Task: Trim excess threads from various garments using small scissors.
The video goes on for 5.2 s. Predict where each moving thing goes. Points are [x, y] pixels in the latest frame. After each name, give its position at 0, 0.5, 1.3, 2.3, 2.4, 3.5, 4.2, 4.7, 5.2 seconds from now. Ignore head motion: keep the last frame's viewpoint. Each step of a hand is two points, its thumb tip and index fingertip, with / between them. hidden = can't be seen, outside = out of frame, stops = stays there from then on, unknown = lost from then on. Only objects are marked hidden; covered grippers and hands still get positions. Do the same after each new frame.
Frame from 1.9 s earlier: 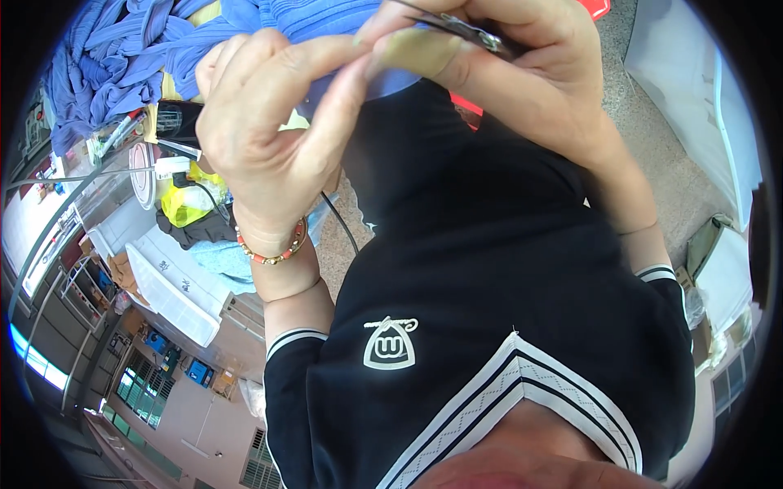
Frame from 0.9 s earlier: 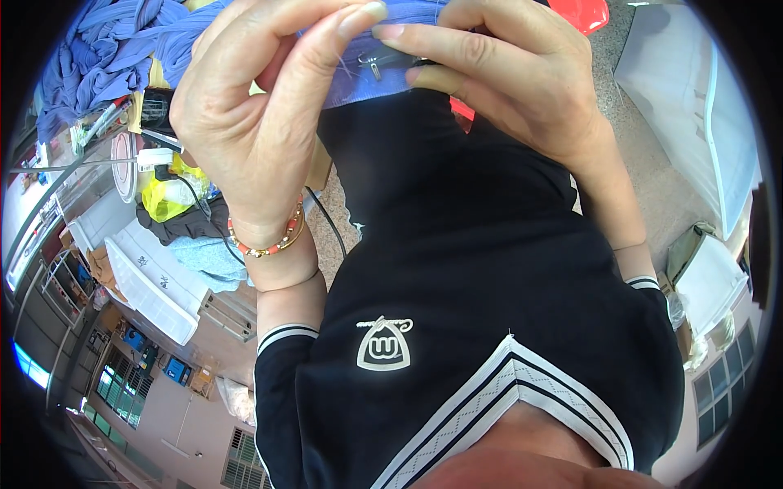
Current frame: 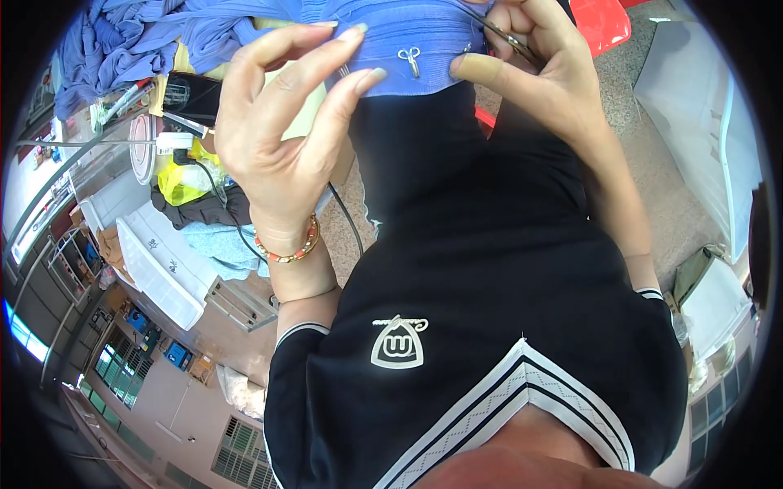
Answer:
blue ribbed garment with metal hooks: [404, 24] [404, 23] [423, 5] outside outside outside outside outside outside
small metal thread snips: [509, 40] [521, 48] [539, 39] [470, 39] [469, 40] [554, 23] [512, 36] [483, 35] [518, 33]
left hand: [362, 77]/[350, 33] [328, 47]/[319, 45] [410, 61]/[396, 12] [357, 10]/outside [355, 10]/outside outside [356, 0]/outside outside [282, 5]/outside
right hand: [451, 73]/outside [509, 110]/[553, 83] [503, 54]/[522, 26] [468, 69]/outside [468, 69]/outside [548, 74]/[555, 9] [488, 70]/[478, 7] [465, 61]/outside [489, 54]/outside

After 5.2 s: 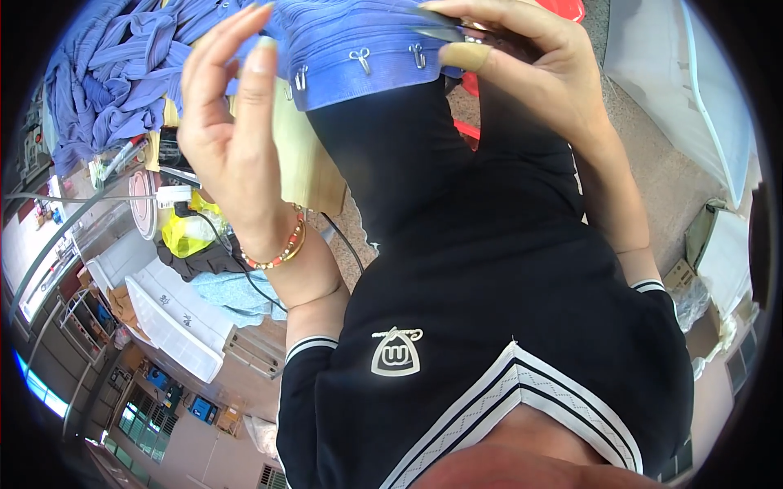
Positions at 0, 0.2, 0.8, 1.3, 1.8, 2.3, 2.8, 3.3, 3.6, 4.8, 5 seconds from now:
blue ribbed garment with metal hooks: [355, 24] [355, 24] [362, 0] [355, 12] [368, 19] [401, 1] [379, 4] [368, 14] [394, 9] outside outside
small metal thread snips: [467, 33] [486, 40] [447, 65] [469, 61] [534, 31] [533, 42] [477, 39] outside [467, 3] [448, 21] [450, 20]
left hand: [259, 46]/[258, 13] [258, 88]/[267, 53] [308, 90]/[300, 62] [276, 82]/[281, 65] [265, 94]/[265, 75] [361, 60]/[365, 28] [318, 47]/[316, 33] [295, 58]/[301, 25] [375, 63]/[365, 30] [363, 58]/[372, 35] [368, 56]/[373, 35]
right hand: [446, 59]/[434, 8] [440, 79]/[431, 13] [411, 93]/[414, 27] [450, 83]/[447, 55] [516, 57]/[500, 24] [510, 81]/[494, 37] [450, 72]/[427, 8] [430, 48]/[407, 2] [496, 33]/outside [425, 44]/[414, 20] [442, 35]/[430, 16]

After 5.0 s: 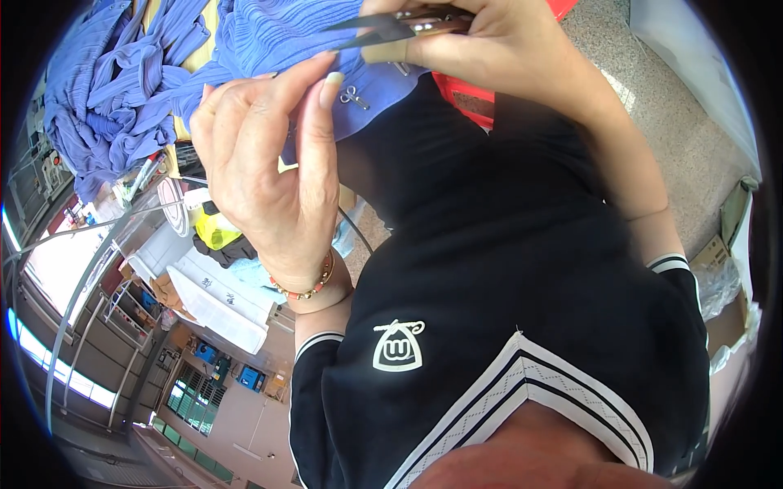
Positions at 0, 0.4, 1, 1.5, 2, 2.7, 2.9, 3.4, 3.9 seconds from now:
blue ribbed garment with metal hooks: [291, 31] [280, 33] [298, 33] [306, 33] [304, 18] [303, 30] [299, 33] [293, 39] [302, 40]
small metal thread snips: [406, 24] [361, 8] [407, 31] [393, 55] [410, 51] [401, 62] [394, 64] [391, 73] [396, 82]
left hand: [328, 82]/[325, 62] [343, 71]/[337, 58] [313, 70]/[306, 66] [284, 77]/[282, 60] [281, 92]/[276, 70] [263, 99]/[271, 80] [269, 105]/[274, 87] [301, 108]/[290, 103] [319, 132]/[309, 122]
right hand: [402, 43]/[379, 27] [367, 39]/[352, 20] [412, 79]/[374, 20] [394, 89]/[359, 39] [398, 106]/[365, 43] [382, 106]/[358, 50] [378, 113]/[357, 56] [379, 113]/[362, 51] [384, 118]/[369, 53]

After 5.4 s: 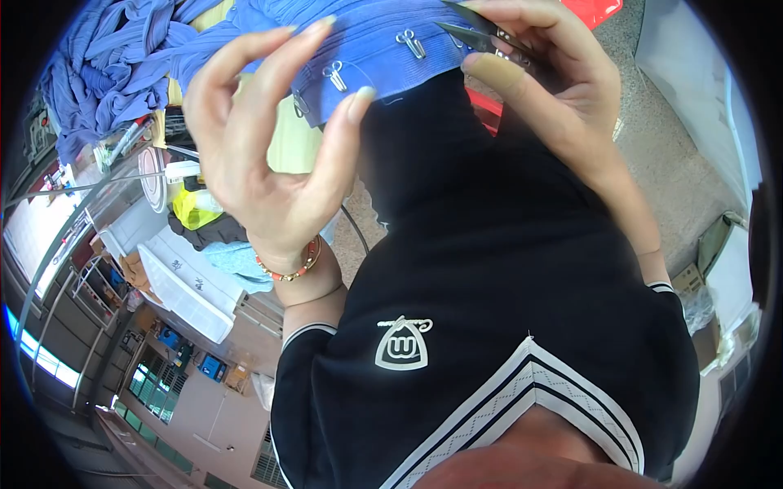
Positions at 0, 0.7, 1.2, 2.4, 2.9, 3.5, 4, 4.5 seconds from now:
blue ribbed garment with metal hooks: [361, 24] [375, 40] [348, 49] [334, 41] [373, 39] [367, 23] [361, 37] [325, 58]
small metal thread snips: [492, 40] [459, 46] [441, 43] [463, 12] [554, 23] [525, 40] [512, 51] [413, 77]
left hand: [341, 91]/[310, 36] [344, 62]/[342, 46] [275, 79]/[295, 55] [215, 89]/[223, 59] [326, 91]/[303, 70] [363, 75]/[362, 49] [278, 98]/[283, 77] [242, 112]/[259, 68]
right hand: [463, 73]/[466, 8] [431, 98]/[424, 18] [429, 91]/[409, 18] [406, 54]/[409, 4] [544, 61]/[566, 45] [481, 69]/[473, 23] [463, 97]/[444, 23] [436, 113]/[388, 44]

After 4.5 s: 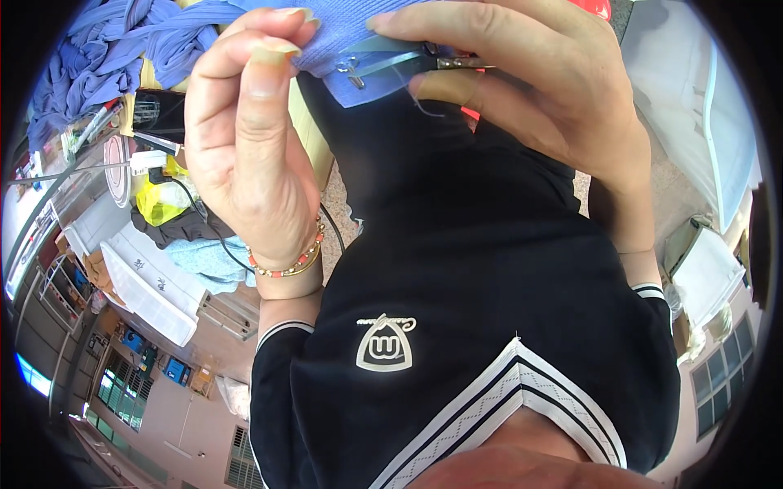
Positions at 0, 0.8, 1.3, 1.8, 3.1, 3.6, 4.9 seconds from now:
blue ribbed garment with metal hooks: [343, 24] [367, 18] [336, 16] [338, 25] outside outside [316, 15]
small metal thread snips: [431, 57] [501, 23] [420, 52] [397, 50] [504, 63] [500, 58] [386, 49]
left hand: [239, 72]/[267, 26] [350, 73]/[346, 52] [302, 66]/[292, 47] [274, 67]/[265, 43] [175, 80]/[184, 57] [170, 86]/[177, 61] [223, 74]/[226, 25]
right hand: [448, 97]/[411, 20] [473, 64]/outside [429, 81]/[397, 20] [436, 77]/[401, 22] [467, 88]/[497, 23] [478, 63]/[470, 35] [394, 84]/[332, 8]

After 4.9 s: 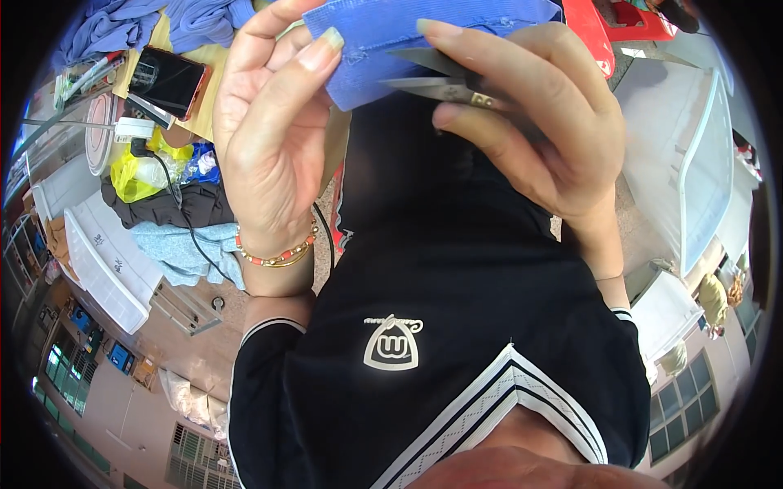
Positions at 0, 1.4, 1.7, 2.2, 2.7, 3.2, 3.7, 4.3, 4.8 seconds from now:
blue ribbed garment with metal hooks: [391, 24] [388, 24] [388, 23] [413, 24] [448, 5] outside stops
small metal thread snips: [465, 86] [407, 63] [401, 60] [549, 43] [517, 80] [484, 60] [493, 57] [486, 53] [484, 48]
left hand: [281, 51]/outside [286, 52]/[301, 2] [279, 54]/[296, 4] [289, 0]/outside outside outside outside outside outside
right hand: [451, 116]/[438, 31] [442, 101]/[403, 32] [438, 95]/[402, 33] [513, 80]/[518, 6] [504, 116]/[510, 27] [490, 101]/[488, 13] [475, 93]/[488, 4] [469, 88]/outside [468, 80]/outside

